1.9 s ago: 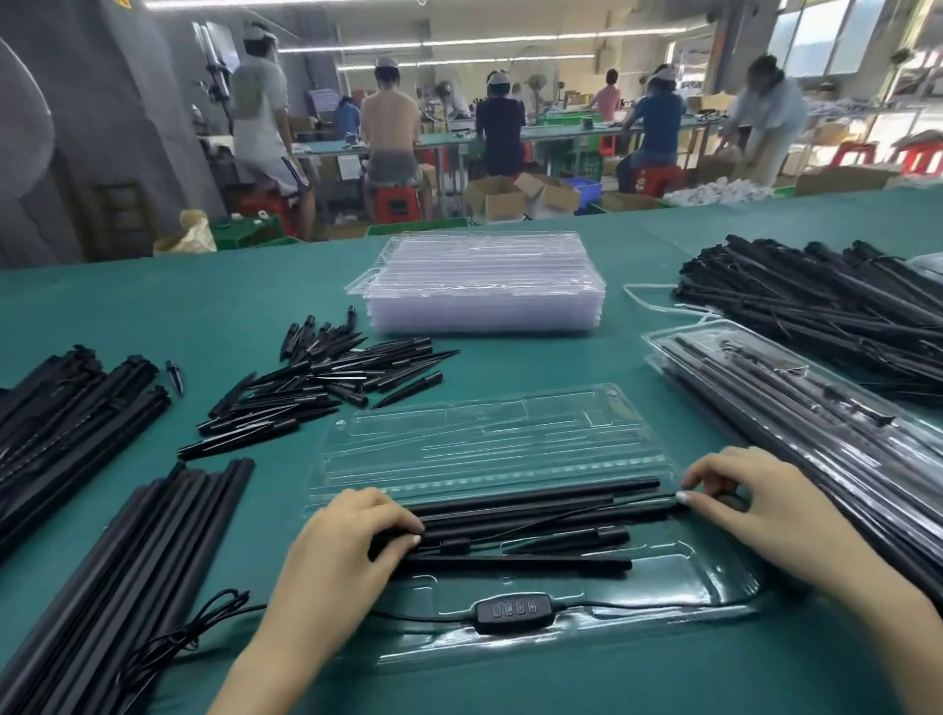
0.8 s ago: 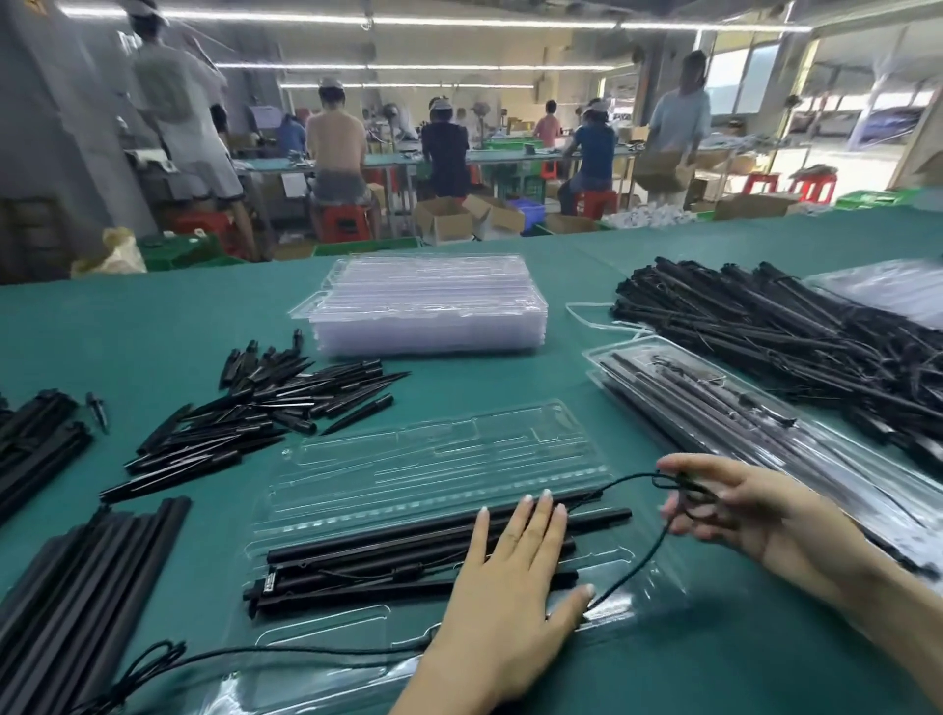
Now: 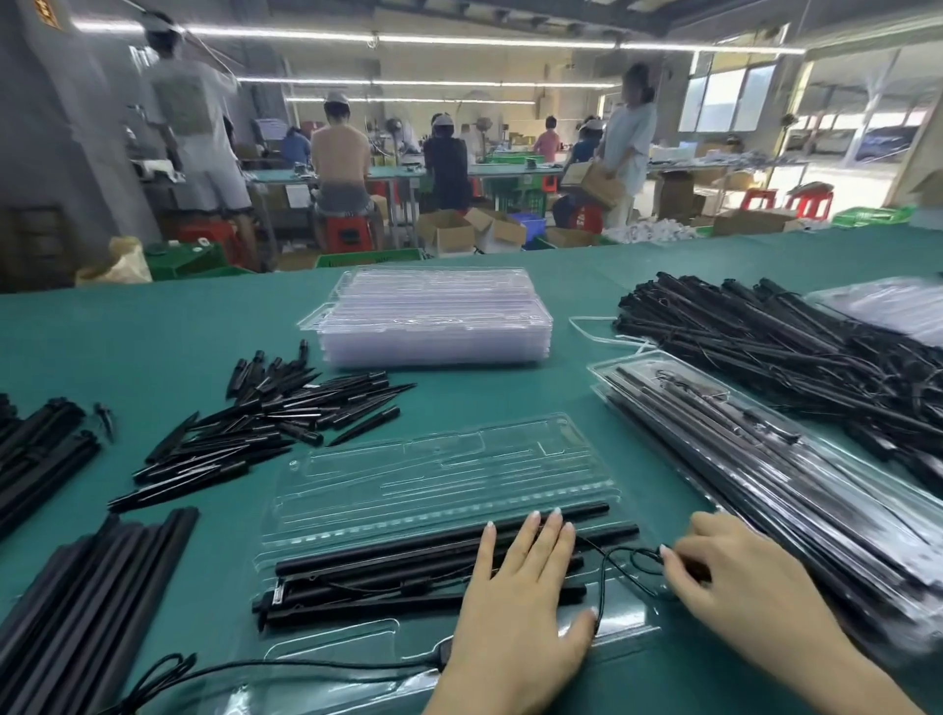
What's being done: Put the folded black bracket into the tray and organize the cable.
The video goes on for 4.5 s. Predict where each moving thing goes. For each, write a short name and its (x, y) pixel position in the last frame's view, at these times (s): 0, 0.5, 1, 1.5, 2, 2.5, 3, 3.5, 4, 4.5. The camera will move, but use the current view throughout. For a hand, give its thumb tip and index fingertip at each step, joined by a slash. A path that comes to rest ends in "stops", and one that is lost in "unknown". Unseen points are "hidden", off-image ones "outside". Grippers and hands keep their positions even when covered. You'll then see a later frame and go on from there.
black cable with inline controller: (446, 653) (446, 651) (446, 651) (445, 654) (443, 655) (443, 655) (439, 654) (439, 654) (471, 649) (479, 649)
left hand: (596, 598)/(575, 506) (584, 599)/(579, 504) (584, 598)/(579, 509) (579, 597)/(575, 507) (541, 561)/(564, 503) (555, 561)/(583, 507) (576, 593)/(583, 515) (571, 592)/(616, 575) (613, 638)/(609, 541) (580, 655)/(586, 657)
right hand: (654, 535)/(682, 577) (615, 622)/(587, 598) (639, 555)/(602, 538) (643, 569)/(646, 569) (606, 581)/(598, 597) (579, 608)/(600, 592) (618, 620)/(613, 598) (633, 618)/(615, 580) (628, 600)/(608, 567) (622, 598)/(621, 587)

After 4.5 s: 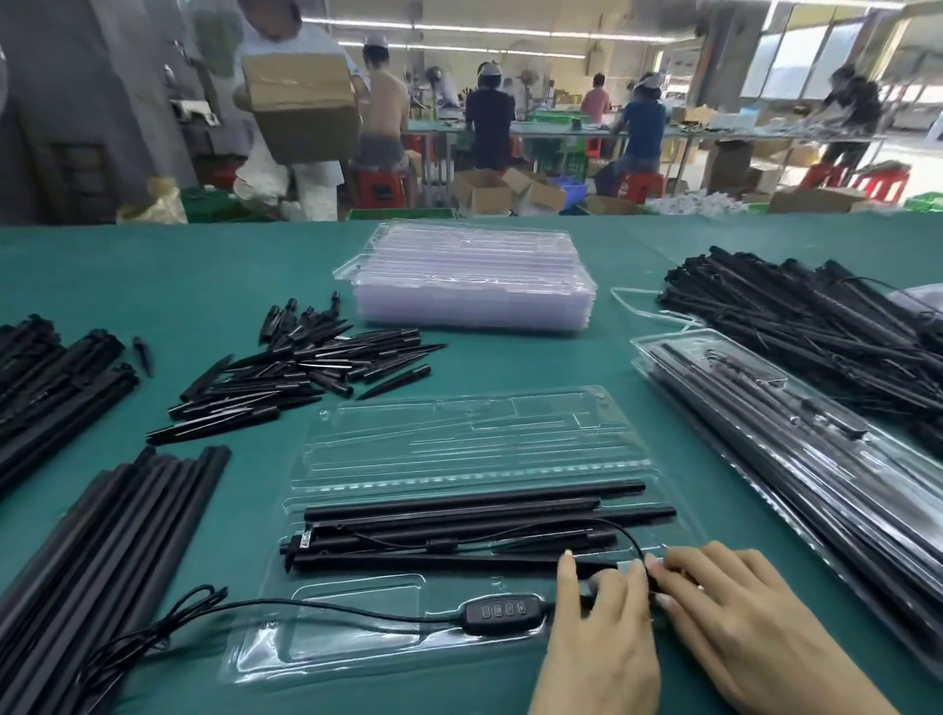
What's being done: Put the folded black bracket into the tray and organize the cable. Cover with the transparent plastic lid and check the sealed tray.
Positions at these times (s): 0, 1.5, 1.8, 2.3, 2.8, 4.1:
clear plastic clamshell tray: (483, 531) hidden hidden hidden hidden (478, 574)

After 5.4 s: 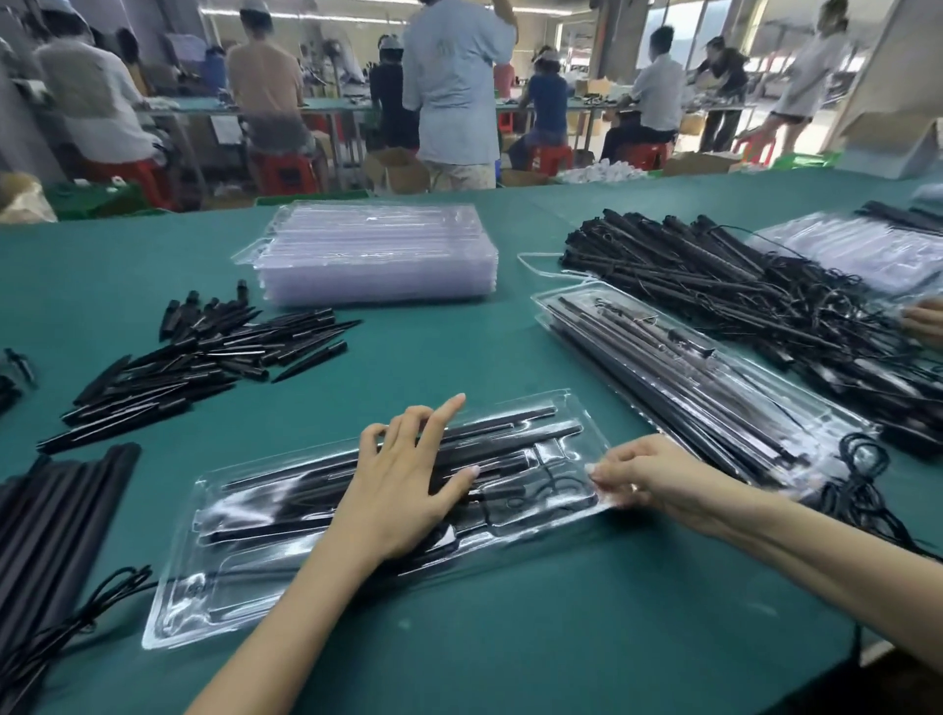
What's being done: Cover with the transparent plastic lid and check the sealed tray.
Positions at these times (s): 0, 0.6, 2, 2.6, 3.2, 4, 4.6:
clear plastic clamshell tray: (395, 509) (394, 502) (386, 470) (382, 471) (369, 473) (368, 476) (369, 481)
folded black bracket: (386, 484) (381, 476) (351, 476) (337, 489) (322, 494) (323, 496) (325, 501)
black cable with inline controller: (427, 548) (428, 539) (441, 446) (430, 444) (426, 443) (423, 442) (421, 435)
left hand: (472, 463)/(461, 387) (467, 453)/(452, 380) (395, 436)/(368, 443) (373, 445)/(352, 434) (359, 445)/(344, 428) (356, 447)/(344, 437) (360, 440)/(334, 431)
right hand: (582, 478)/(599, 494) (581, 465)/(591, 477) (409, 440)/(421, 400) (391, 444)/(397, 459) (377, 436)/(383, 454) (376, 439)/(383, 458) (382, 441)/(390, 459)

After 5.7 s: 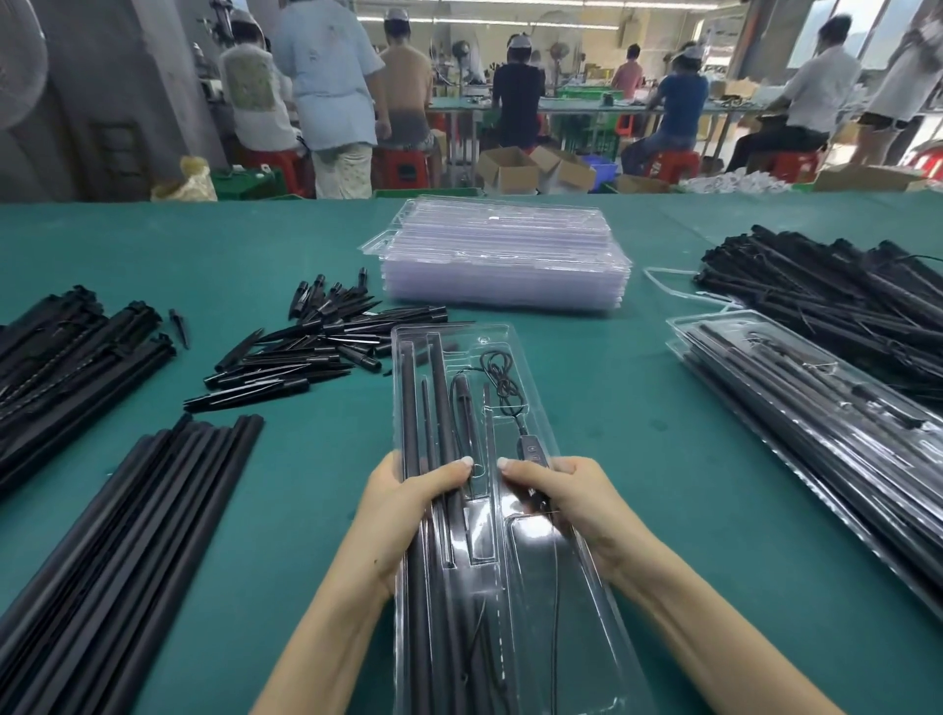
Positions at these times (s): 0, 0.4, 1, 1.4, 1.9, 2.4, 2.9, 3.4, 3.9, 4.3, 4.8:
clear plastic clamshell tray: (486, 513) (486, 509) (485, 506) (489, 510) (488, 496) (532, 581) (525, 585) (508, 579) (505, 581) (521, 577) (497, 559)
folded black bracket: (446, 531) (449, 524) (448, 520) (451, 527) (450, 517) (501, 602) (507, 611) (506, 612) (495, 608) (503, 607) (487, 592)
black cable with inline controller: (533, 460) (536, 476) (534, 471) (539, 462) (543, 457) (508, 482) (497, 482) (493, 491) (504, 489) (508, 489) (496, 475)
left hand: (474, 464)/(458, 449) (477, 462)/(458, 443) (472, 463)/(462, 449) (477, 465)/(463, 453) (480, 466)/(461, 442) (501, 492)/(509, 461) (486, 522)/(477, 490) (483, 507)/(490, 489) (498, 526)/(478, 509) (488, 523)/(500, 504) (631, 506)/(614, 500)
right hand: (495, 462)/(519, 493) (497, 468)/(515, 488) (498, 461)/(508, 483) (499, 465)/(519, 489) (501, 469)/(511, 486) (468, 518)/(502, 513) (485, 521)/(519, 522) (487, 514)/(525, 516) (572, 461)/(567, 452) (741, 546)/(722, 579) (684, 554)/(704, 579)

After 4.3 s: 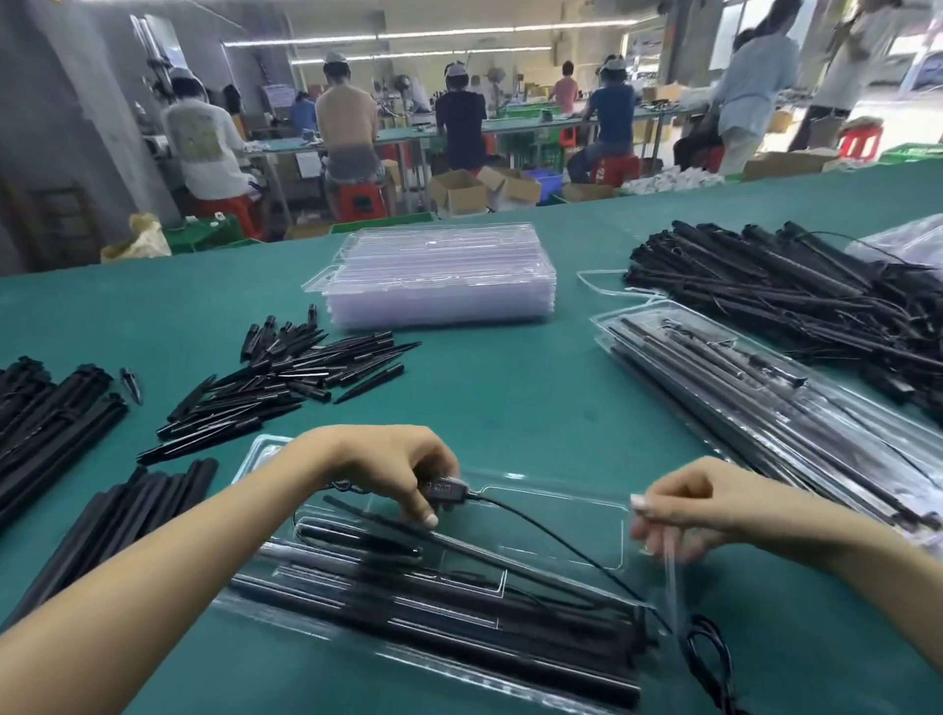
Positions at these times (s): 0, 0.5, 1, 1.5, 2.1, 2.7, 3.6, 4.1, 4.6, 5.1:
clear plastic clamshell tray: (457, 568) (437, 555) (419, 554) (414, 545) (413, 548) (407, 546) (398, 569) (400, 576) (394, 571) (393, 572)
folded black bracket: (442, 597) (429, 587) (419, 582) (413, 581) (413, 583) (412, 581) (405, 598) (406, 605) stops
black cable with inline controller: (445, 491) (431, 479) (530, 510) (534, 514) (527, 500) (518, 500) (509, 495) (486, 496) stops
left hand: (430, 525)/(438, 506) (551, 489)/(542, 487) (583, 528)/(582, 514) (580, 526)/(595, 509) (576, 516)/(581, 503) (574, 520)/(586, 502) (570, 501)/(588, 443) (569, 500)/(579, 456) (567, 484)/(570, 485) (555, 454)/(539, 483)
right hand: (630, 507)/(633, 542) (601, 525)/(620, 544) (645, 624)/(640, 614) (656, 513)/(646, 480) (610, 513)/(603, 544) (621, 499)/(622, 498) (605, 480)/(605, 480) (606, 468)/(596, 471) (572, 489)/(594, 507) (592, 468)/(592, 478)

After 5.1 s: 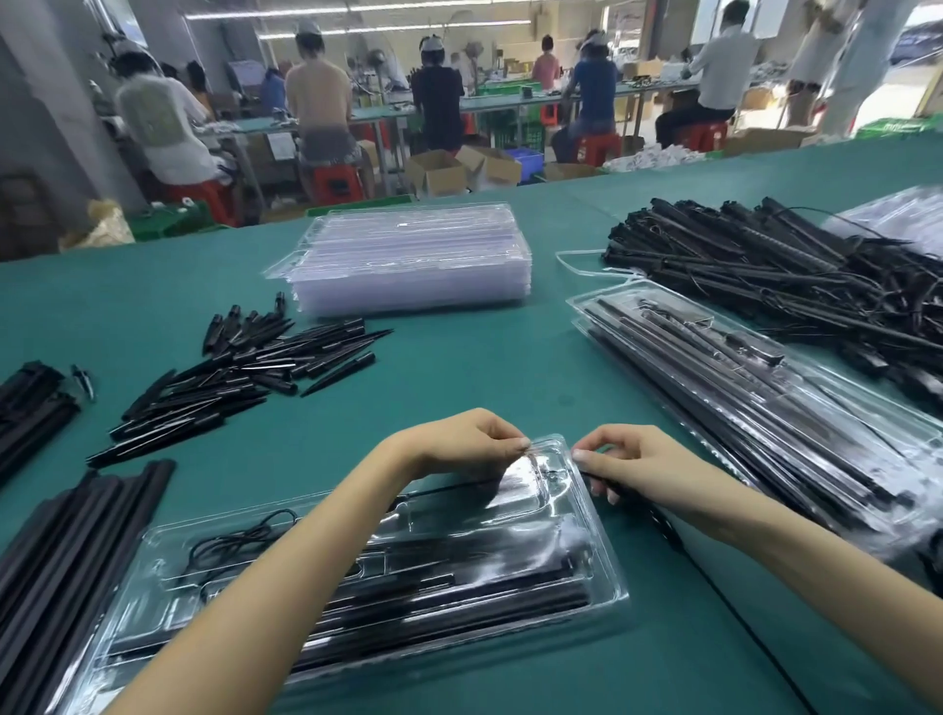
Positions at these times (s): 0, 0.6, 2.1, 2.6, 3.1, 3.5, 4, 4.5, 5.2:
clear plastic clamshell tray: (361, 572) (359, 570) (350, 576) (349, 583) (343, 577) (345, 586) (345, 568) (372, 555) (389, 579)
folded black bracket: (368, 604) (366, 602) (361, 605) (364, 612) (358, 609) (360, 619) (365, 603) (402, 581) (405, 613)
black cable with inline controller: (457, 485) (462, 481) (467, 482) (466, 485) (459, 479) (460, 485) (468, 471) (472, 446) (458, 484)
left hand: (528, 443)/(513, 473) (546, 468)/(537, 466) (545, 481)/(535, 477) (538, 482)/(539, 478) (534, 474)/(531, 478) (533, 478)/(541, 472) (537, 476)/(535, 484) (548, 434)/(552, 447) (554, 476)/(543, 476)
right hand: (566, 456)/(567, 466) (552, 446)/(581, 487) (537, 479)/(548, 491) (543, 486)/(556, 494) (527, 483)/(549, 505) (537, 490)/(542, 504) (542, 443)/(537, 487) (551, 441)/(556, 453) (539, 478)/(570, 492)

